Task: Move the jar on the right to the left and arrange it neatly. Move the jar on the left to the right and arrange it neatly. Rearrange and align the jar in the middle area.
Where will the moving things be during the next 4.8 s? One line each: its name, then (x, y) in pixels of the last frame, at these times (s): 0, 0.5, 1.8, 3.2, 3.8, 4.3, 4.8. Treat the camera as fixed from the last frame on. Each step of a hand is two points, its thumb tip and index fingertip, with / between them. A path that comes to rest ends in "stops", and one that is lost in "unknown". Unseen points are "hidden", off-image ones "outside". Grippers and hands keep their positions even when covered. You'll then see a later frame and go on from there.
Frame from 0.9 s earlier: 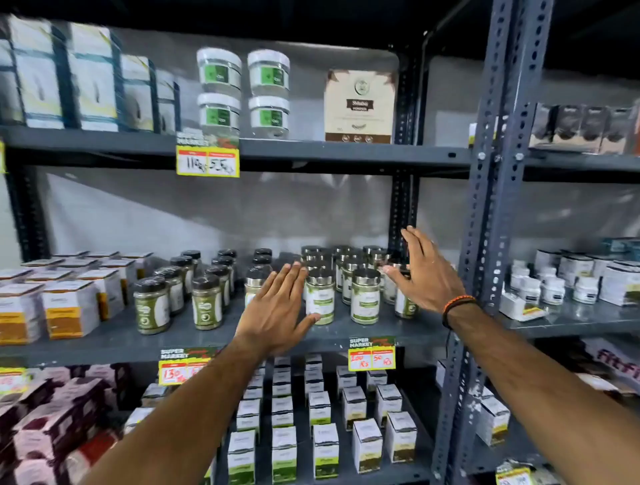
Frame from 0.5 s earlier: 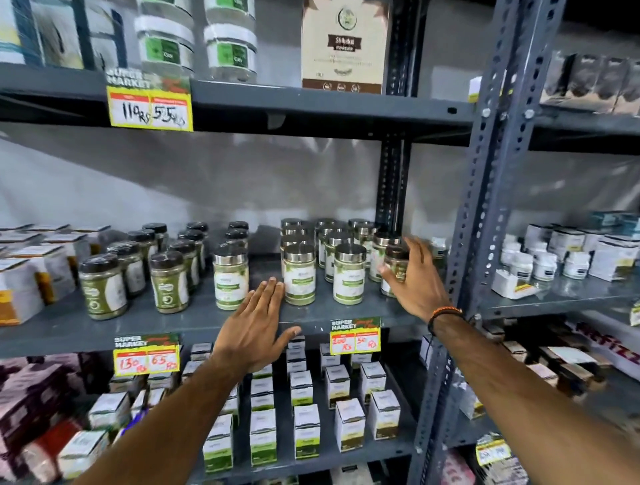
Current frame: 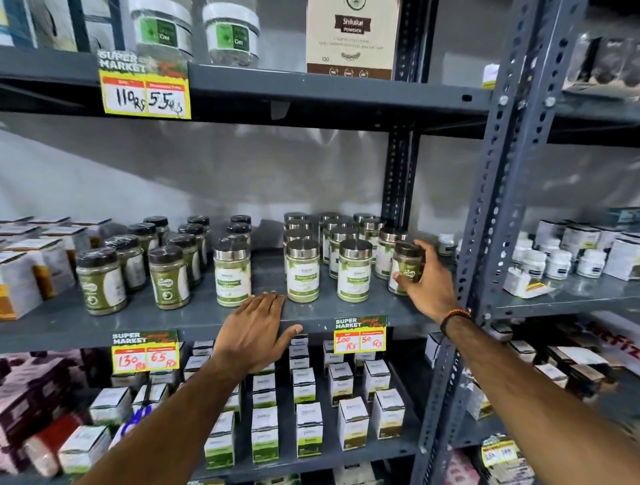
green jar with dark lid: (406, 268) (378, 255) (182, 289) (190, 287) stops
white-labelled jar with silver lid: (232, 273) (232, 273) (232, 273) (268, 234) (402, 251) (403, 270) (406, 267)
left hand: (299, 324)/(275, 302) (296, 320)/(284, 293) (71, 332)/(60, 311) (98, 274)/(85, 239) (290, 297)/(269, 266) (287, 310)/(270, 297) (286, 310)/(270, 293)
right hand: (395, 279)/(415, 243) (365, 264)/(390, 221) (172, 303)/(202, 248) (259, 253)/(290, 197) (395, 267)/(422, 218) (399, 287)/(423, 242) (387, 293)/(413, 284)

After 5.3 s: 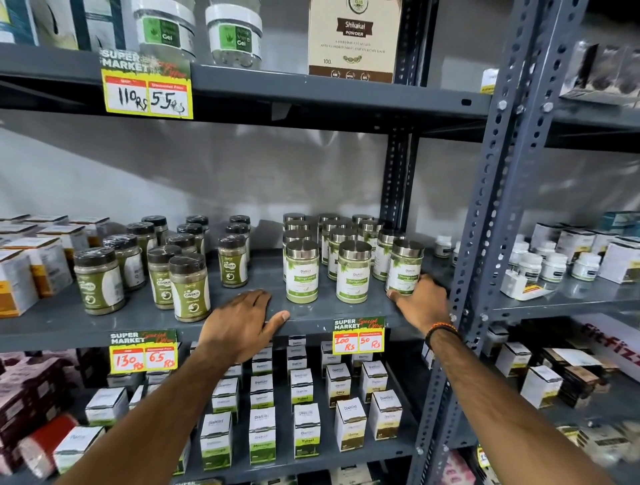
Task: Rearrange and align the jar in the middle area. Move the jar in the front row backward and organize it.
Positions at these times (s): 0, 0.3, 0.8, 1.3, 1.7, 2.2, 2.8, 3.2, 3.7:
green jar with dark lid: (190, 288) (190, 288) (190, 288) (190, 288) (190, 288) (197, 284) (223, 274) (229, 273) (230, 274)
left hand: (286, 310)/(268, 294) (286, 310)/(267, 293) (297, 309)/(279, 271) (103, 279)/(80, 244) (90, 313)/(63, 286) (90, 320)/(72, 312) stops
right hand: (387, 295)/(404, 287) (387, 294)/(405, 287) (372, 272)/(397, 245) (195, 277)/(233, 238) (169, 300)/(219, 254) (178, 310)/(206, 282) (202, 306)/(233, 291) (207, 304)/(236, 293) (208, 303)/(235, 295)

